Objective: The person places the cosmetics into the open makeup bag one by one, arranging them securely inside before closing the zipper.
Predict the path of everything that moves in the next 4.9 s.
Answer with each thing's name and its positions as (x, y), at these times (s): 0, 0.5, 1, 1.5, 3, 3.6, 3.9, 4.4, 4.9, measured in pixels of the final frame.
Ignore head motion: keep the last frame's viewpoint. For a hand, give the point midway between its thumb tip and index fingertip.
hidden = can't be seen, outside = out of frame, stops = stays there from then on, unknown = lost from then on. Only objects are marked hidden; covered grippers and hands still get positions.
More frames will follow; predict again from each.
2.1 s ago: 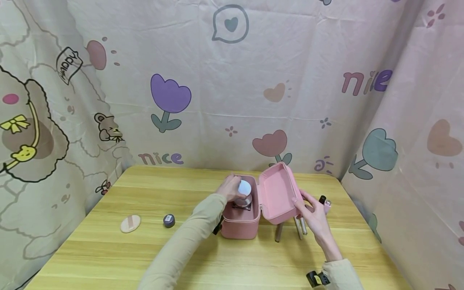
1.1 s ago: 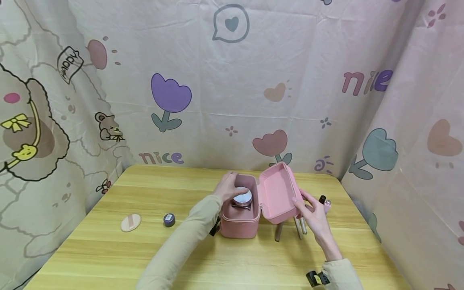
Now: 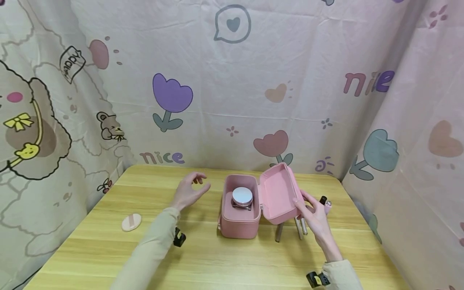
small purple jar: (170, 219) (170, 219) (170, 219) (170, 219) (176, 200) (189, 192) (199, 188) (218, 186) (232, 187)
left hand: (203, 183) (177, 202) (168, 219) (168, 223) (173, 200) (186, 193) (196, 189) (215, 188) (230, 189)

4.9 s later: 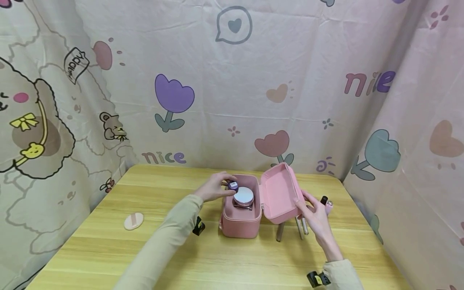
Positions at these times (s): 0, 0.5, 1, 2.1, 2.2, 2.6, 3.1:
small purple jar: (233, 186) (242, 189) (249, 197) (250, 213) stops
left hand: (231, 189) (240, 192) (245, 203) (247, 207) (247, 206) (247, 201) (241, 183)

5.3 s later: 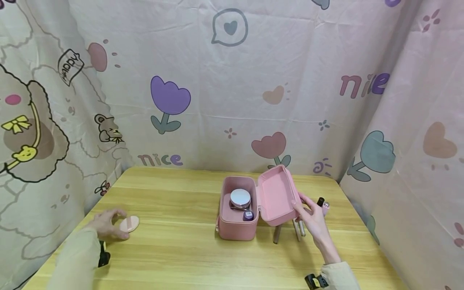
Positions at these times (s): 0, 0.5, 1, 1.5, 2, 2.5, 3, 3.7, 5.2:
peach powder puff: (130, 224) (130, 223) (141, 210) (167, 197) (193, 187) (215, 185) (232, 184) (241, 194) (222, 197)

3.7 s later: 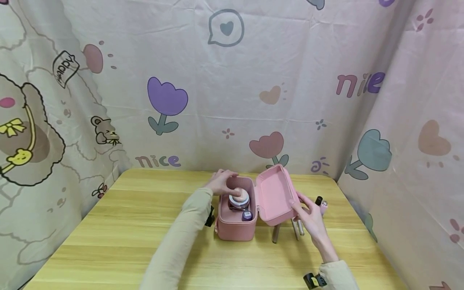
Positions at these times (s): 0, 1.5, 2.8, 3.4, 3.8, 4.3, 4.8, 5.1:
pink makeup bag: (246, 209) (246, 209) (243, 206) (241, 206) (238, 205) stops
peach powder puff: (239, 194) (218, 209) stops
left hand: (234, 186) (219, 180) (210, 186) (205, 192) (202, 196) (200, 199) (200, 204) (200, 207)
right hand: (289, 198) (288, 198) (286, 188) (279, 180) (276, 177) (271, 171) (272, 176) (265, 190)

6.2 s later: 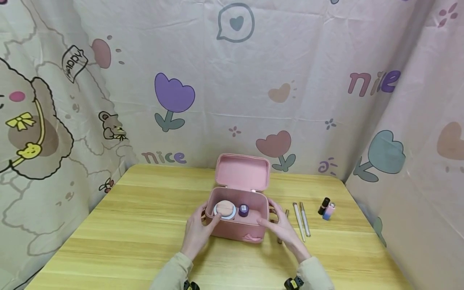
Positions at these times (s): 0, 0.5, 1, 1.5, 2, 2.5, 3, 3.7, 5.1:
left hand: (209, 210) (206, 208) (204, 194) (206, 195) (207, 198) (209, 201) (210, 205) (206, 201) (194, 168)

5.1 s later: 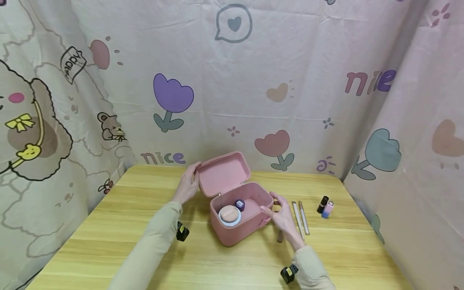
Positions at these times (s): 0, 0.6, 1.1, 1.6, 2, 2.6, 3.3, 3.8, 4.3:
left hand: (193, 168) (190, 176) (188, 181) (187, 187) (188, 191) (184, 186) (188, 184) (188, 187) (188, 187)

